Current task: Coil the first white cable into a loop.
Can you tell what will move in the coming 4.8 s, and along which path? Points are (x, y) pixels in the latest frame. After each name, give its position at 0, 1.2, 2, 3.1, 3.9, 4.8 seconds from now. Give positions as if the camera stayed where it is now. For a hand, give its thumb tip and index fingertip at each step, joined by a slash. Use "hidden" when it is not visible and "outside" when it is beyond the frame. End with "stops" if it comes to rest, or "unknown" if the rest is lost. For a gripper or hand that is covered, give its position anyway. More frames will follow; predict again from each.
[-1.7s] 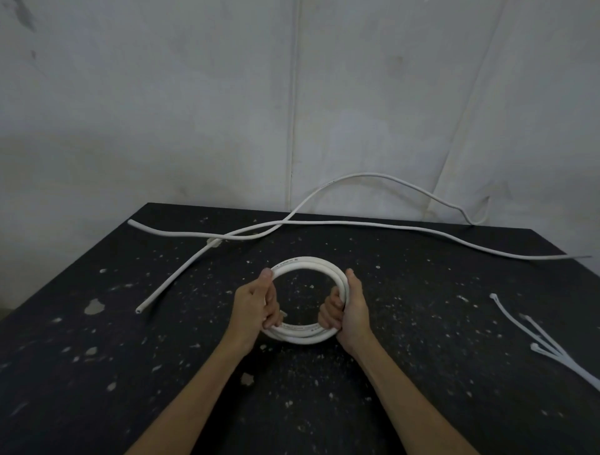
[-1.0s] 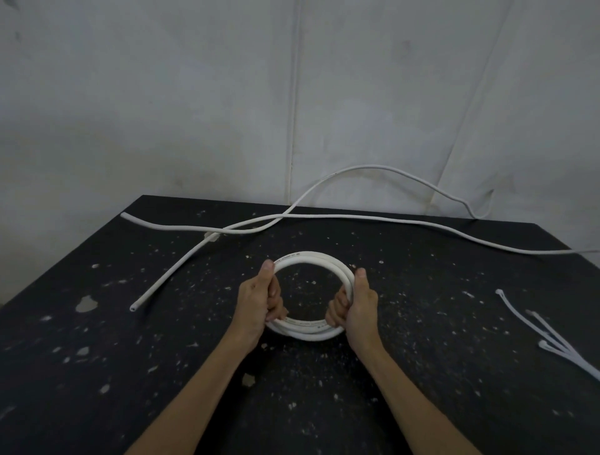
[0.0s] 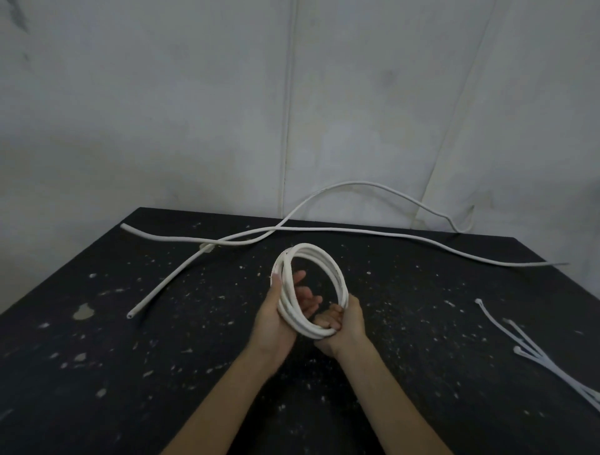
coiled white cable: (310, 291) (332, 311) (356, 312) (358, 315) (362, 312) (450, 322)
left hand: (278, 272)/(308, 275) (348, 268)/(340, 285) (358, 286)/(352, 285) (349, 292)/(341, 298) (361, 288)/(354, 294) (462, 291)/(449, 311)
right hand: (342, 289)/(343, 313) (342, 282)/(341, 271) (360, 285)/(358, 277) (358, 286)/(372, 299) (371, 254)/(380, 294) (449, 266)/(473, 303)

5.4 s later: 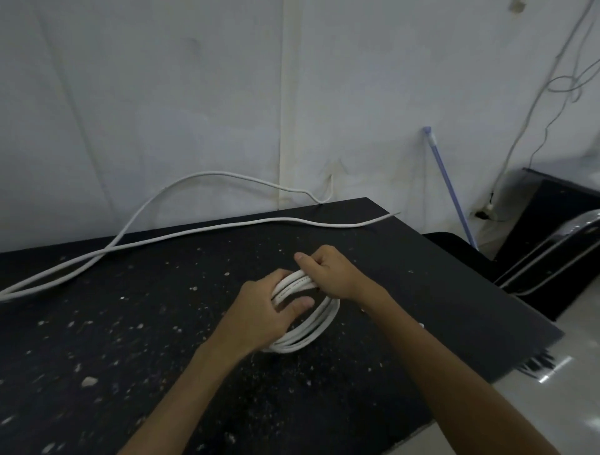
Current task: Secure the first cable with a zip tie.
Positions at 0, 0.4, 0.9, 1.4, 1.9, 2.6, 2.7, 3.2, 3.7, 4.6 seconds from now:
white zip tie: (361, 298) (361, 298) (352, 270) (333, 287) (324, 317) (296, 287) (296, 287) (295, 294) (300, 274) (308, 268)
left hand: (309, 292)/(305, 286) (303, 279)/(296, 290) (291, 276)/(280, 292) (291, 275)/(284, 293) (298, 277)/(289, 273) (302, 274)/(295, 275) (298, 270)/(295, 275) (292, 268)/(292, 278) (296, 271)/(303, 267) (304, 278)/(311, 261)
right hand: (292, 253)/(318, 281) (350, 258)/(347, 265) (349, 268)/(350, 270) (348, 300)/(338, 288) (335, 328)/(328, 320) (304, 298)/(295, 291) (303, 299)/(296, 295) (311, 310)/(302, 300) (308, 272)/(302, 272) (312, 266)/(310, 239)

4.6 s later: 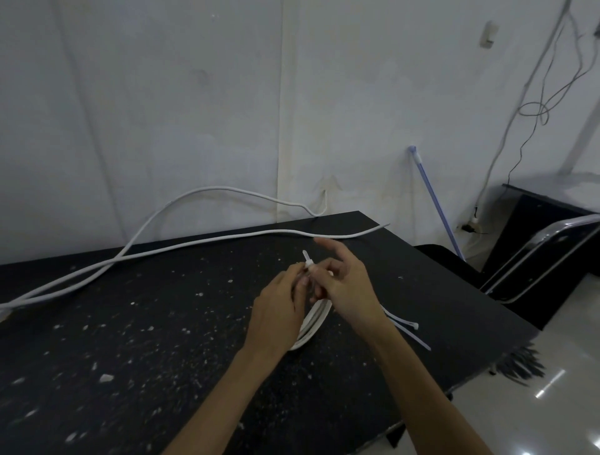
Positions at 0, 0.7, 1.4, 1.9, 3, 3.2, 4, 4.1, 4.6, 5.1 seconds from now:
coiled white cable: (305, 310) (295, 310) (266, 318) (260, 322) (250, 322) (250, 322) (241, 325) (239, 324) (241, 320) (239, 318)
white zip tie: (308, 266) (291, 271) (259, 282) (253, 272) (249, 277) (252, 265) (239, 262) (230, 263) (227, 258) (241, 251)
left hand: (304, 277)/(310, 263) (286, 268)/(299, 265) (258, 270)/(267, 266) (254, 269)/(265, 278) (244, 270)/(247, 282) (251, 272)/(252, 283) (235, 273)/(243, 279) (227, 274)/(236, 280) (230, 271)/(232, 271) (242, 261)/(243, 270)
right hand: (311, 267)/(310, 243) (300, 251)/(293, 252) (248, 265)/(246, 265) (249, 249)/(248, 251) (242, 255)/(234, 253) (247, 238)/(241, 235) (233, 243)/(228, 247) (226, 246)/(219, 251) (250, 262)/(239, 271) (238, 247)/(233, 253)

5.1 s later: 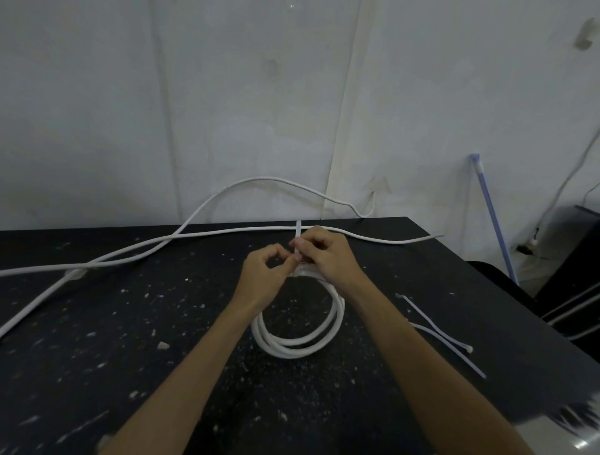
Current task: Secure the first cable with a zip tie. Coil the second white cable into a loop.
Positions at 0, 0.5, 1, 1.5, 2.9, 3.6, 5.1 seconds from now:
coiled white cable: (298, 312) (296, 315) (301, 312) (380, 254) (397, 259) stops
white zip tie: (298, 245) (295, 249) (299, 255) (363, 212) (355, 257) stops
long white cable: (249, 229) (249, 229) (249, 229) (249, 229) (249, 229) (249, 229) (221, 196)
left hand: (299, 254)/(299, 263) (302, 272)/(292, 253) (306, 275)/(305, 244) (369, 228)/(367, 211) (344, 250)/(345, 240) (149, 262)/(156, 257) outside
right hand: (296, 241)/(292, 245) (294, 241)/(289, 244) (325, 294)/(324, 276) (408, 231)/(401, 223) (376, 248)/(375, 233) (229, 250)/(223, 242) (217, 206)/(211, 201)

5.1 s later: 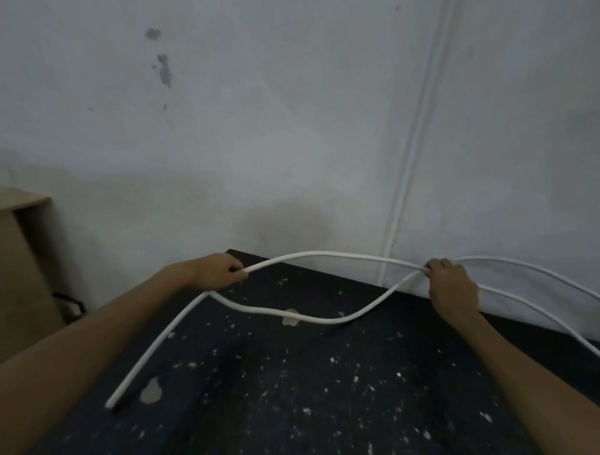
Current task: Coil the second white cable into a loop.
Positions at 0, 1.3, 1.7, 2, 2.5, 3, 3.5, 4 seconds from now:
long white cable: (450, 275) (441, 320) (468, 407) (446, 430) (429, 408) (408, 439) (389, 437) (415, 423)
left hand: (248, 272)/(237, 285) (158, 320)/(190, 297) (231, 392)/(258, 374) (277, 440)/(291, 394) (347, 384)/(357, 377) (334, 338)/(320, 417) (306, 367)/(346, 376) (339, 302)/(345, 358)
right hand: (440, 283)/(433, 276) (276, 386)/(272, 360) outside outside outside (538, 341)/(516, 371) (471, 354)/(449, 366) (559, 400)/(517, 338)

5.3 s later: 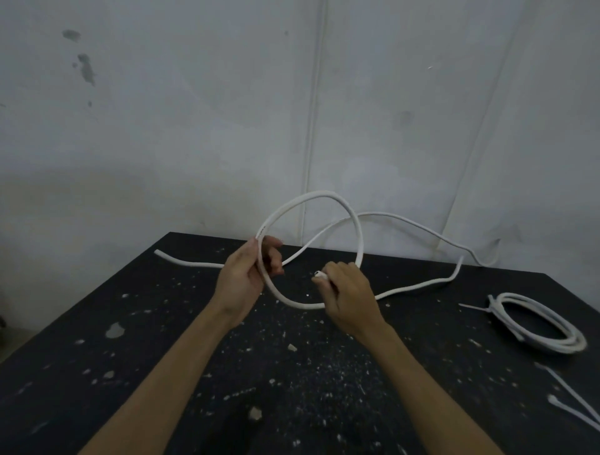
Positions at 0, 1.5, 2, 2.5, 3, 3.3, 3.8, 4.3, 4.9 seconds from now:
long white cable: (300, 306) (306, 306) (295, 315) (286, 318) (277, 325) (274, 352) (264, 352) (275, 339) (275, 338)
left hand: (254, 239)/(282, 248) (270, 240)/(279, 264) (253, 238)/(255, 279) (227, 232)/(235, 264) (222, 232)/(223, 265) (252, 271)/(242, 301) (236, 261)/(227, 292) (258, 234)/(249, 265) (243, 234)/(232, 267)
right hand: (317, 267)/(325, 282) (348, 212)/(345, 197) (318, 206)/(304, 227) (315, 244)/(303, 254) (341, 323)/(352, 336) (333, 310)/(350, 310) (327, 329)/(338, 328) (337, 334)/(332, 313) (350, 302)/(346, 301)

